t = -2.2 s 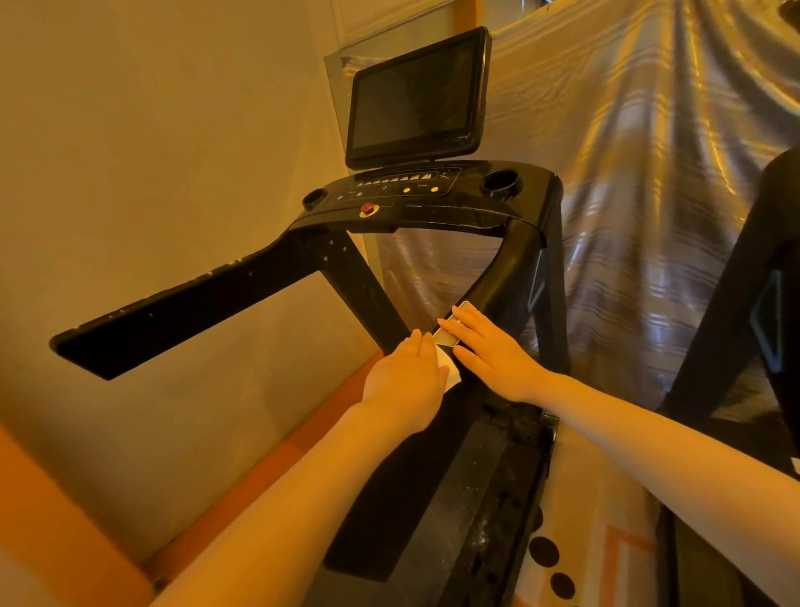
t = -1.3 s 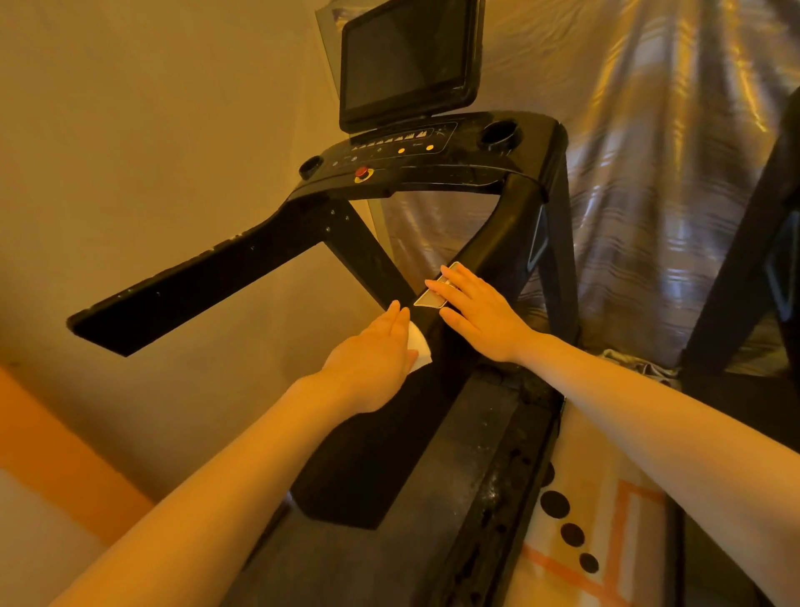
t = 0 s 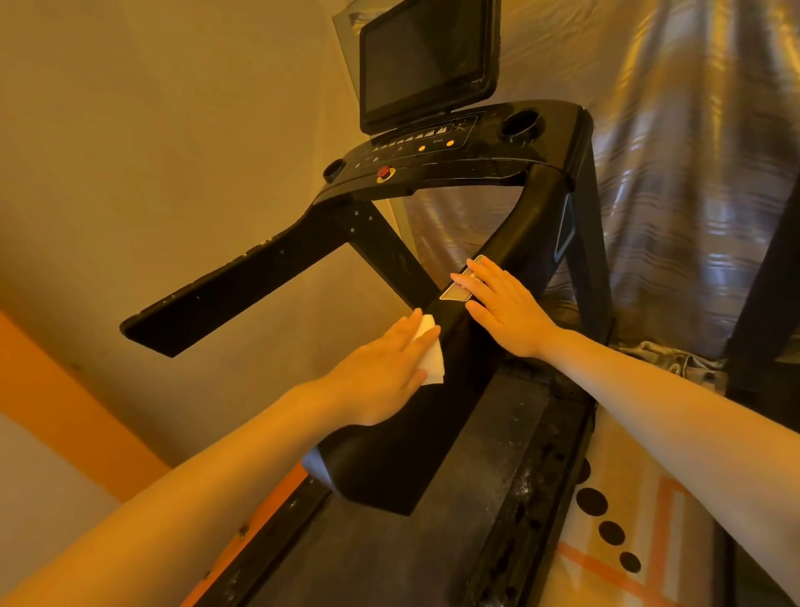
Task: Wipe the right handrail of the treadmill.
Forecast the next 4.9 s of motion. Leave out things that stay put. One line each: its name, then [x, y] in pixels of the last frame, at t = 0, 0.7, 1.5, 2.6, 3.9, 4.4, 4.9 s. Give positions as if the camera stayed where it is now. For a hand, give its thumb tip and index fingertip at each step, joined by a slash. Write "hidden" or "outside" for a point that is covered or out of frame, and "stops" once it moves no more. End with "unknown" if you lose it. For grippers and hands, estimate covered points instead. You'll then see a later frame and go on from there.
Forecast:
white folded cleaning wipe: [429, 352] [443, 331] [450, 346] [456, 343] [455, 360] [450, 380] [451, 374]
left hand: [426, 369]/[438, 319] [440, 346]/[447, 300] [448, 363]/[467, 321] [451, 349]/[479, 321] [455, 372]/[485, 347] [462, 392]/[479, 377] [450, 392]/[466, 386]
right hand: [467, 299]/[454, 274] [469, 299]/[456, 271] [480, 320]/[474, 277] [481, 335]/[494, 295] [480, 344]/[495, 293] stops

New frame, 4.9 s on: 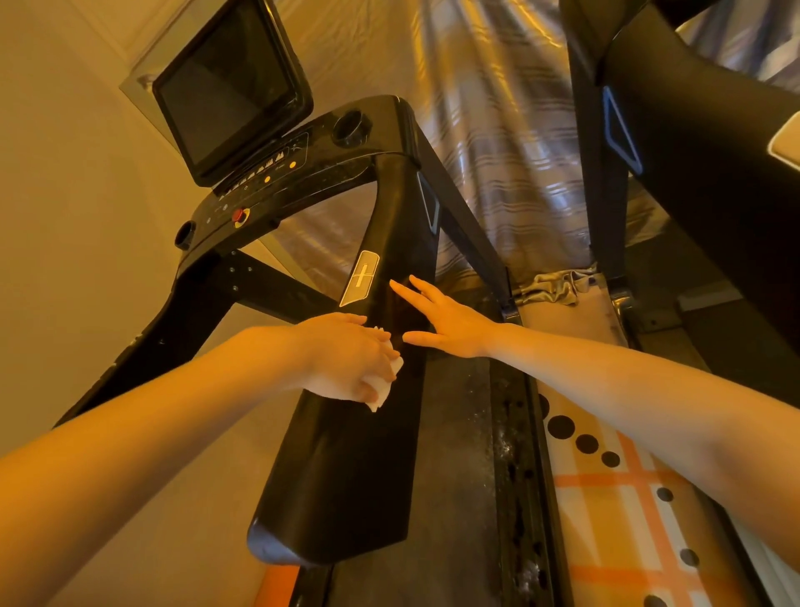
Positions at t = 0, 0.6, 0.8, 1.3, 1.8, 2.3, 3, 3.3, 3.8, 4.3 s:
white folded cleaning wipe: [382, 373] [388, 382] [393, 379] [396, 386] [395, 396] [400, 402] [403, 406] [405, 415] [385, 412] [334, 406]
left hand: [388, 390]/[403, 378] [398, 393]/[407, 389] [399, 397]/[412, 386] [393, 410]/[415, 393] [393, 419]/[417, 404] [394, 424]/[419, 407] [409, 430]/[417, 420] [395, 445]/[416, 431] [382, 440]/[404, 428] [341, 430]/[356, 380]
right hand: [401, 333]/[392, 281] [400, 333]/[394, 282] [399, 333]/[393, 282] [401, 333]/[394, 282] [400, 334]/[394, 281] [399, 335]/[392, 282] [400, 334]/[393, 281] [401, 334]/[393, 280] [401, 333]/[393, 279] [376, 353]/[358, 314]

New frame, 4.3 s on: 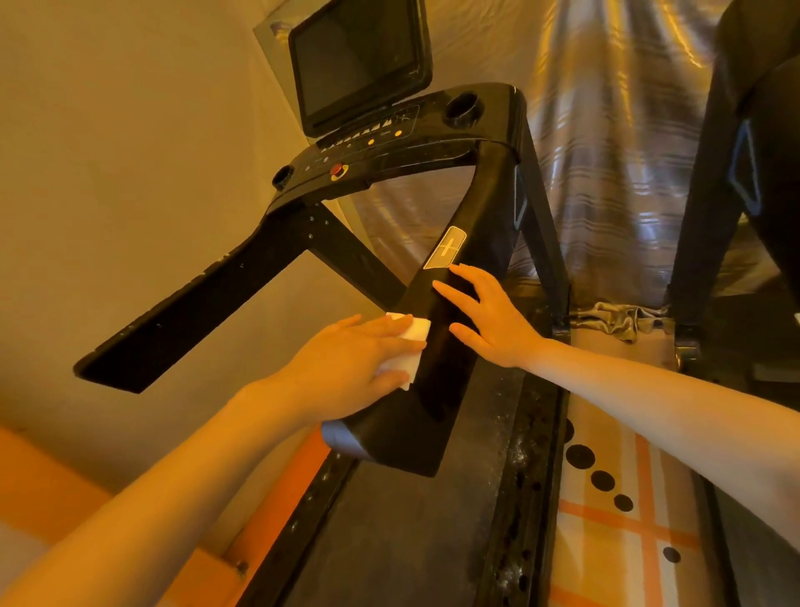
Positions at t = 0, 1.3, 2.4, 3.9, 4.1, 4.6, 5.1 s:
white folded cleaning wipe: [406, 347] [403, 355] [398, 369] [423, 390] [432, 388] [433, 395] [432, 396]
left hand: [409, 367]/[429, 332] [407, 372]/[417, 330] [413, 394]/[419, 339] [422, 423]/[446, 401] [435, 409]/[454, 397] [431, 421]/[451, 411] [429, 435]/[451, 418]
right hand: [446, 317]/[437, 280] [435, 361]/[404, 301] [437, 363]/[405, 301] [449, 356]/[411, 299] stops

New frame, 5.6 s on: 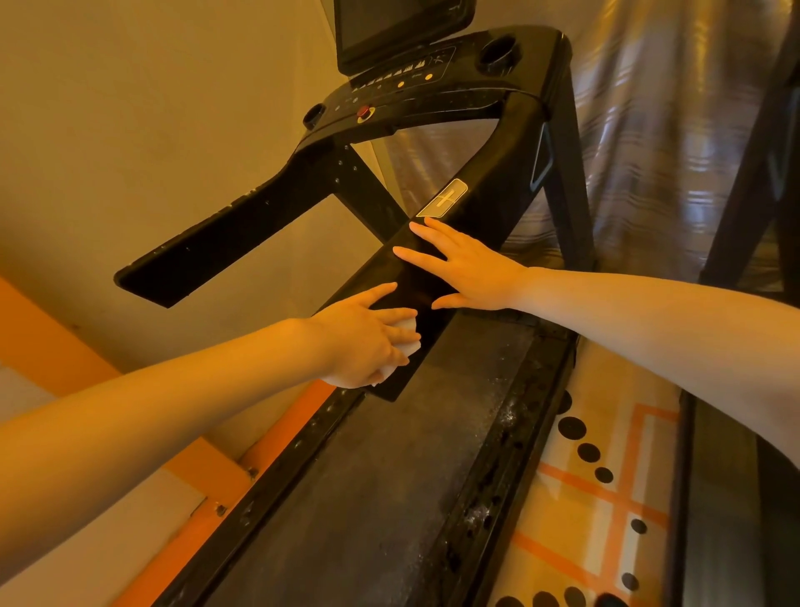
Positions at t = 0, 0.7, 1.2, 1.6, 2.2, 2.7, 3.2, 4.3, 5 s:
white folded cleaning wipe: [402, 340] [406, 355] [411, 371] [378, 336] [312, 361] [313, 354] [329, 377] [361, 387] [361, 387]
left hand: [392, 371]/[417, 361] [390, 386]/[417, 374] [399, 395]/[419, 386] [369, 374]/[398, 348] [334, 372]/[302, 330] [330, 356]/[281, 333] [351, 367]/[288, 356] [388, 369]/[324, 372] [382, 366]/[327, 367]
right hand: [429, 303]/[400, 244] [430, 305]/[399, 245] [432, 305]/[398, 246] [431, 303]/[399, 246] [363, 348]/[331, 293] [364, 348]/[332, 293] [378, 340]/[333, 294] [372, 345]/[333, 297] [367, 336]/[333, 295]

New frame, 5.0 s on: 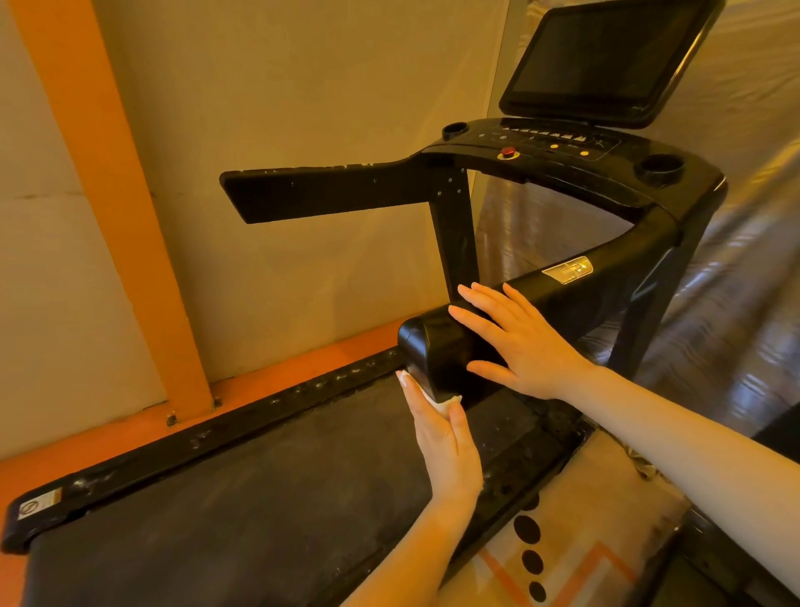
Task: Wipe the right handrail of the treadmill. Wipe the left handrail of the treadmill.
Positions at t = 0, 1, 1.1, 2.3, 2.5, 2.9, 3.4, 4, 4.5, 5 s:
white folded cleaning wipe: [431, 397] [430, 265] [432, 261] [403, 178] [416, 149] [499, 159] [580, 185] [600, 210] [607, 230] [621, 259]
left hand: [461, 389]/[408, 361] [438, 275]/[439, 249] [438, 272]/[440, 246] [399, 181]/[416, 180] [409, 146]/[431, 155] [492, 164]/[510, 157] [577, 184]/[597, 183] [589, 210]/[611, 212] [596, 229]/[622, 232] [615, 267]/[632, 251]
right hand: [462, 355]/[449, 302] [500, 305]/[489, 262] [501, 302]/[497, 260] [486, 263]/[508, 239] [477, 260]/[506, 241] [534, 228]/[567, 218] [591, 230]/[626, 222] [588, 247]/[627, 246] [588, 271]/[622, 255] [609, 264]/[624, 242]

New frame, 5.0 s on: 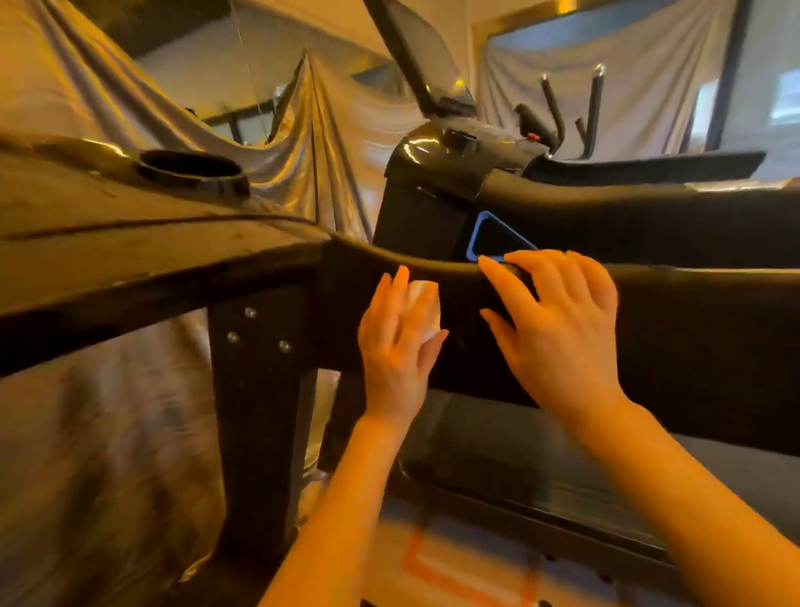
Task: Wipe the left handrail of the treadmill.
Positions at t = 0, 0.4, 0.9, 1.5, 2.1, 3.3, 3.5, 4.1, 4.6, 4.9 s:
white folded cleaning wipe: [422, 309] [420, 304] [419, 304] [420, 308] [389, 285] [343, 322] [331, 337] [351, 341] [431, 348] [428, 301]
left hand: [438, 322]/[426, 285] [439, 321]/[419, 275] [444, 322]/[425, 281] [440, 327]/[421, 281] [407, 304]/[373, 264] [365, 337]/[331, 307] [354, 347]/[319, 321] [373, 354]/[339, 327] [449, 372]/[430, 326] [444, 322]/[419, 273]
right hand: [494, 305]/[502, 253] [492, 301]/[497, 248] [496, 302]/[496, 248] [475, 352]/[493, 289] [476, 352]/[493, 290] [480, 355]/[493, 291] [485, 356]/[495, 295] [486, 358]/[496, 296] [497, 362]/[508, 298] [517, 365]/[536, 296]

